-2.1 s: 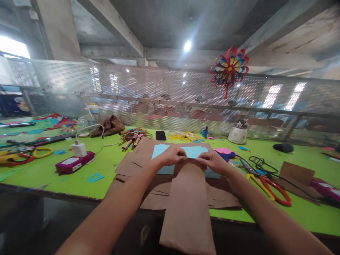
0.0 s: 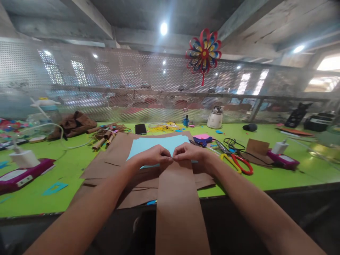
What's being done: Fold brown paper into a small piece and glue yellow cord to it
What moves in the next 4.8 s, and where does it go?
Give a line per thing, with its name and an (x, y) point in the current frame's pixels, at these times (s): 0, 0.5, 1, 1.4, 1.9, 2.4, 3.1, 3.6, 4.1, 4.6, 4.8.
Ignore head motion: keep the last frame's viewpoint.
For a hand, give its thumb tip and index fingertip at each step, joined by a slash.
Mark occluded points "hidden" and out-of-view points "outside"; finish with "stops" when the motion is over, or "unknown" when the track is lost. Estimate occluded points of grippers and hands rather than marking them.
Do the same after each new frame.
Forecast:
long brown paper strip: (179, 208) (179, 195) (178, 196) (179, 196) (177, 196) (177, 197) (177, 196) (172, 186) (173, 184) (176, 190) (178, 190)
left hand: (148, 161)/(146, 164) (144, 160)/(146, 159) (144, 161)/(144, 160) (140, 162)/(142, 162) (134, 162)/(142, 162) (138, 165)/(142, 163) (141, 162)/(140, 163) (137, 153)/(140, 156) (141, 146)/(135, 155) (145, 152)/(142, 158) (146, 152)/(145, 157)
right hand: (152, 160)/(152, 161) (152, 159)/(152, 160) (153, 160)/(152, 161) (157, 160)/(156, 162) (161, 160)/(157, 162) (163, 162)/(161, 163) (156, 161)/(158, 164) (156, 153)/(154, 155) (153, 149)/(148, 150) (154, 152)/(149, 145) (154, 148)/(152, 151)

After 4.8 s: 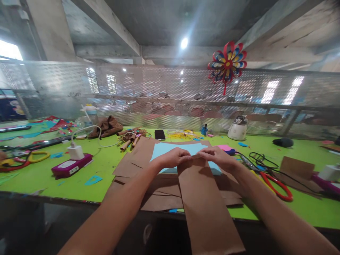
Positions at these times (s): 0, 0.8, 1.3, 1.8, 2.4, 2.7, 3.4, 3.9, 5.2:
long brown paper strip: (205, 205) (206, 194) (206, 193) (206, 200) (202, 202) (201, 207) (199, 200) (201, 206) (193, 202)
left hand: (169, 159)/(167, 164) (168, 156)/(166, 158) (166, 156)/(162, 161) (169, 157)/(164, 164) (168, 160)/(168, 163) (169, 161)/(167, 165) (164, 159)/(158, 165) (165, 158)/(160, 164) (160, 167)/(162, 165)
right hand: (178, 155)/(175, 159) (180, 152)/(176, 152) (180, 152)/(176, 151) (178, 157)/(174, 157) (172, 160)/(169, 161) (172, 160)/(173, 164) (177, 157)/(182, 164) (180, 161)/(171, 151) (170, 167)/(169, 168)

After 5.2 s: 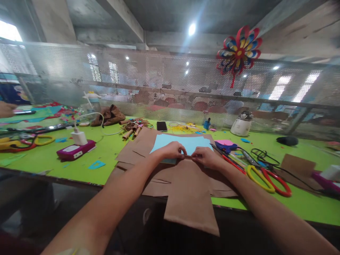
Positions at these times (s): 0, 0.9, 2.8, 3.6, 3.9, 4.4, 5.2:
long brown paper strip: (190, 193) (192, 190) (192, 187) (188, 187) (187, 188) (192, 189) (199, 191)
left hand: (160, 158)/(163, 156) (158, 158)/(162, 159) (164, 148)/(155, 155) (164, 153)/(163, 155) (163, 155)/(163, 156) (166, 155)/(167, 155) (163, 155)/(163, 158)
right hand: (170, 159)/(169, 160) (177, 160)/(173, 163) (176, 156)/(172, 156) (173, 151)/(177, 160) (173, 153)/(177, 161) (172, 153)/(170, 156) (173, 154)/(172, 158)

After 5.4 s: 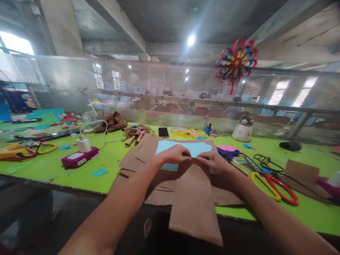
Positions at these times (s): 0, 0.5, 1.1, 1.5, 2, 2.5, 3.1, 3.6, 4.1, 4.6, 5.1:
long brown paper strip: (194, 198) (189, 198) (191, 196) (212, 201) (221, 190) (190, 200) (193, 200) (192, 198) (192, 197) (192, 200) (190, 199)
left hand: (167, 161)/(167, 161) (167, 160)/(167, 161) (162, 157)/(160, 159) (171, 161)/(171, 163) (169, 152)/(170, 154) (166, 164)/(167, 164) (162, 166)/(164, 164) (162, 165)/(163, 165) (154, 164)/(159, 165) (154, 165)/(159, 165) (157, 164)/(158, 165)
right hand: (174, 160)/(173, 164) (176, 159)/(180, 167) (181, 155)/(183, 164) (183, 163)/(175, 156) (177, 157)/(176, 160) (172, 165)/(171, 166) (171, 167)/(172, 167) (173, 167)/(174, 168) (180, 169)/(178, 170) (175, 170)/(176, 170) (176, 169)/(176, 170)

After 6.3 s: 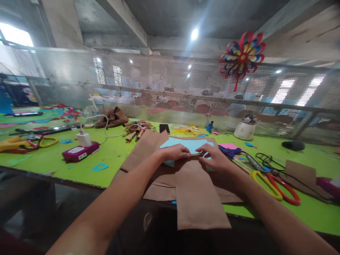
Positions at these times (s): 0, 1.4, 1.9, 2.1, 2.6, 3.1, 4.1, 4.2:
long brown paper strip: (198, 191) (201, 195) (202, 191) (203, 195) (199, 193) (195, 191) (202, 185) (204, 183)
left hand: (169, 157)/(164, 162) (168, 159)/(169, 161) (168, 157)/(164, 161) (168, 159)/(165, 163) (169, 156)/(170, 158) (167, 153)/(163, 156) (167, 150)/(161, 154) (166, 149)/(161, 152)
right hand: (178, 158)/(173, 154) (178, 158)/(177, 161) (179, 157)/(181, 161) (178, 159)/(177, 161) (177, 156)/(176, 159) (178, 154)/(184, 160) (187, 147)/(190, 155) (192, 142)/(187, 148)

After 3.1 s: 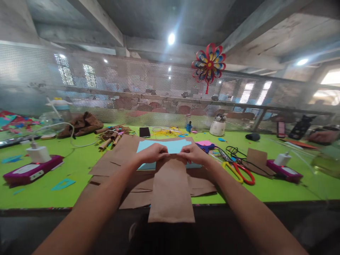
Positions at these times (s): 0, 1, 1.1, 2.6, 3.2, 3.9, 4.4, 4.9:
long brown paper strip: (172, 188) (177, 181) (177, 180) (171, 188) (174, 190) (175, 184) stops
left hand: (145, 156)/(143, 160) (144, 153)/(139, 158) (144, 152)/(139, 156) (143, 162)/(145, 163) (146, 165)/(146, 164) (135, 165)/(143, 165) (139, 166)/(141, 166) (140, 167)/(141, 166)
right hand: (155, 155)/(161, 161) (163, 148)/(167, 156) (167, 143)/(164, 149) (154, 163)/(154, 165) (152, 164)/(152, 165) (159, 165)/(157, 166) (160, 166)/(160, 167) (158, 167)/(159, 168)

